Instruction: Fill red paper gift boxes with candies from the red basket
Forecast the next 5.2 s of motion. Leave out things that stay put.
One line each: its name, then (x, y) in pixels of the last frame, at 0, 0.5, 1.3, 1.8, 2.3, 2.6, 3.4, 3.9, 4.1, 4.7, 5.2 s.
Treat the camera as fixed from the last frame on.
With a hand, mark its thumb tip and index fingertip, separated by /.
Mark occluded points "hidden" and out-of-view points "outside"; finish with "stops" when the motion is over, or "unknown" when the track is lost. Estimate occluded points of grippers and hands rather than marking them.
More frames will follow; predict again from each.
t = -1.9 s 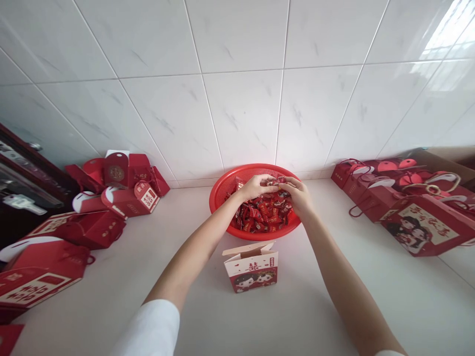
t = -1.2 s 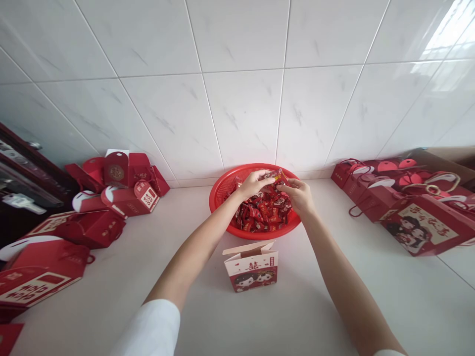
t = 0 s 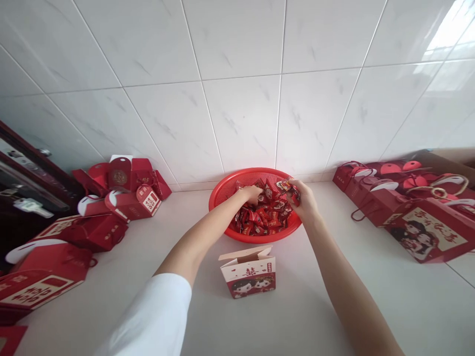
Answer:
gift box with cartoon couple: (249, 275) (249, 275) (249, 275) (249, 275) (252, 278) (255, 270) (257, 270) (258, 275) (260, 270) (262, 272) (265, 275)
handful of red wrapped candies: (290, 193) (290, 193) (283, 198) (273, 223) (284, 234) (270, 243) (260, 246) hidden hidden hidden hidden
left hand: (258, 205)/(262, 199) (255, 202)/(255, 202) (255, 183)/(253, 182) (228, 215)/(228, 228) (237, 261)/(243, 262) (246, 255)/(247, 243) (252, 268)/(251, 237) (253, 270)/(253, 237) (254, 269)/(252, 238) (255, 265)/(254, 239) (250, 259)/(252, 231)
right hand: (288, 181)/(291, 184) (287, 181)/(290, 184) (277, 185)/(281, 189) (268, 216)/(254, 210) (273, 228)/(274, 221) (261, 238)/(261, 232) (247, 252)/(247, 243) (248, 245)/(248, 240) (256, 219)/(262, 230) (264, 250)/(263, 225) (273, 255)/(270, 245)

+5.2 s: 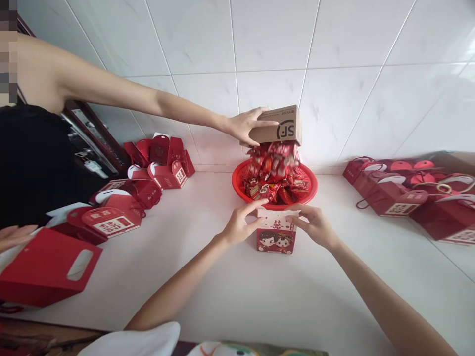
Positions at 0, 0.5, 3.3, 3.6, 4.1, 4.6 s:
gift box with cartoon couple: (276, 231) (279, 235) (432, 215) stops
red gift box with window: (49, 265) (49, 265) (174, 222) (240, 225) (259, 240) (266, 245)
left hand: (265, 219)/(268, 199) (269, 223)/(273, 222) (174, 192)/(170, 193) (241, 195)/(240, 203) (258, 208)/(257, 214) (268, 211)/(269, 214)
right hand: (285, 216)/(281, 213) (288, 216)/(290, 225) (349, 208)/(348, 208) (298, 210)/(294, 208) (267, 215)/(277, 227) (297, 186)/(295, 185)

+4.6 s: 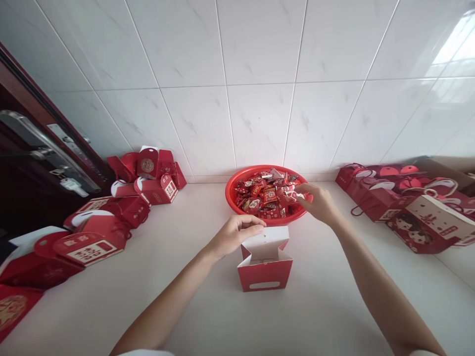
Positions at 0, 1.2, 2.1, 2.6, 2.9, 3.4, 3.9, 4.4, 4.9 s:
handful of red wrapped candies: hidden (280, 178) (289, 185) (292, 185) (291, 187) (290, 187) (289, 187) (288, 187) (283, 185)
left hand: (265, 227)/(266, 229) (267, 188)/(266, 180) (277, 207)/(274, 193) (265, 186)/(261, 183) (252, 190)/(256, 187) (257, 205)/(260, 198) (249, 183)/(247, 175) (246, 176)/(246, 174) (275, 185)/(272, 179)
right hand: (293, 197)/(291, 196) (276, 180)/(276, 181) (291, 179)/(292, 181) (289, 179)/(290, 182) (287, 180)/(287, 184) (286, 182)/(287, 185) (285, 183)/(287, 186) (285, 182)/(285, 184) (282, 181)/(279, 180)

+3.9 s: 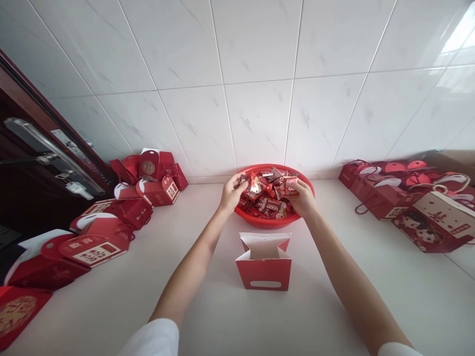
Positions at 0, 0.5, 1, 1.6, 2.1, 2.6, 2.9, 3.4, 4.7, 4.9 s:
left hand: (249, 183)/(247, 175) (246, 176)/(246, 174) (275, 184)/(272, 178) (271, 203)/(272, 194) (253, 196)/(261, 193) (270, 213)/(276, 213) (279, 213)/(278, 214) (272, 186)/(271, 186) (263, 191)/(262, 200) (259, 187)/(260, 194)
right hand: (285, 182)/(287, 185) (285, 181)/(286, 183) (282, 180)/(279, 179) (286, 176)/(285, 180) (291, 173)/(286, 179) (291, 172)/(285, 181) (292, 172)/(285, 180) (287, 177)/(283, 181) stops

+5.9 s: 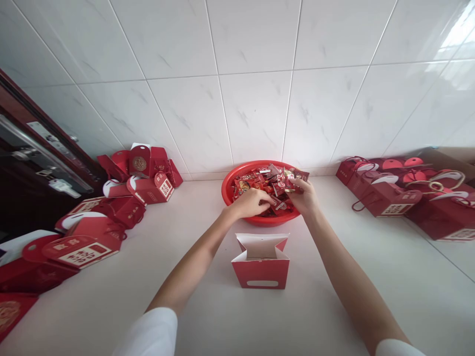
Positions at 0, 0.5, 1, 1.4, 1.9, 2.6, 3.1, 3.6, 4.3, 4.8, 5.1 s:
red gift box with window: (261, 263) (261, 263) (261, 263) (261, 263) (261, 263) (265, 256) (265, 239) stops
handful of red wrapped candies: (292, 182) (299, 182) (300, 181) (300, 181) (286, 179) (281, 204) (274, 207) (269, 214) hidden hidden hidden
left hand: (267, 204)/(275, 209) (269, 209)/(271, 211) (254, 178)/(257, 178) (264, 182)/(261, 184) (264, 175)/(264, 169) (258, 245)/(262, 236) (261, 232)/(263, 216) (261, 234)/(264, 212) (261, 233)/(263, 212) (261, 233)/(264, 213) (259, 221)/(261, 215)
right hand: (289, 179)/(292, 172) (298, 176)/(303, 170) (297, 176)/(303, 169) (294, 177)/(298, 170) (281, 177)/(281, 173) (272, 211)/(266, 197) (265, 206)/(260, 200) (259, 218)/(255, 216) (268, 217)/(259, 216) (265, 217)/(252, 219) (275, 212)/(276, 196)

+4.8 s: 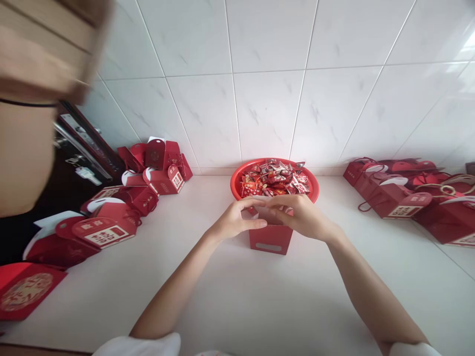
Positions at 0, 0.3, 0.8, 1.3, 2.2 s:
red gift box with window: (270, 231) (270, 229) (268, 232) (272, 221) (275, 225)
handful of red wrapped candies: hidden hidden (266, 250) (273, 240) (276, 238)
left hand: (268, 223)/(271, 206) (267, 213)/(268, 208) (263, 207)/(265, 203) (271, 195)/(272, 193) (266, 198)/(261, 192)
right hand: (272, 209)/(260, 210) (283, 204)/(284, 190) (281, 206)/(278, 205) (292, 199)/(283, 197) (291, 195)/(287, 189)

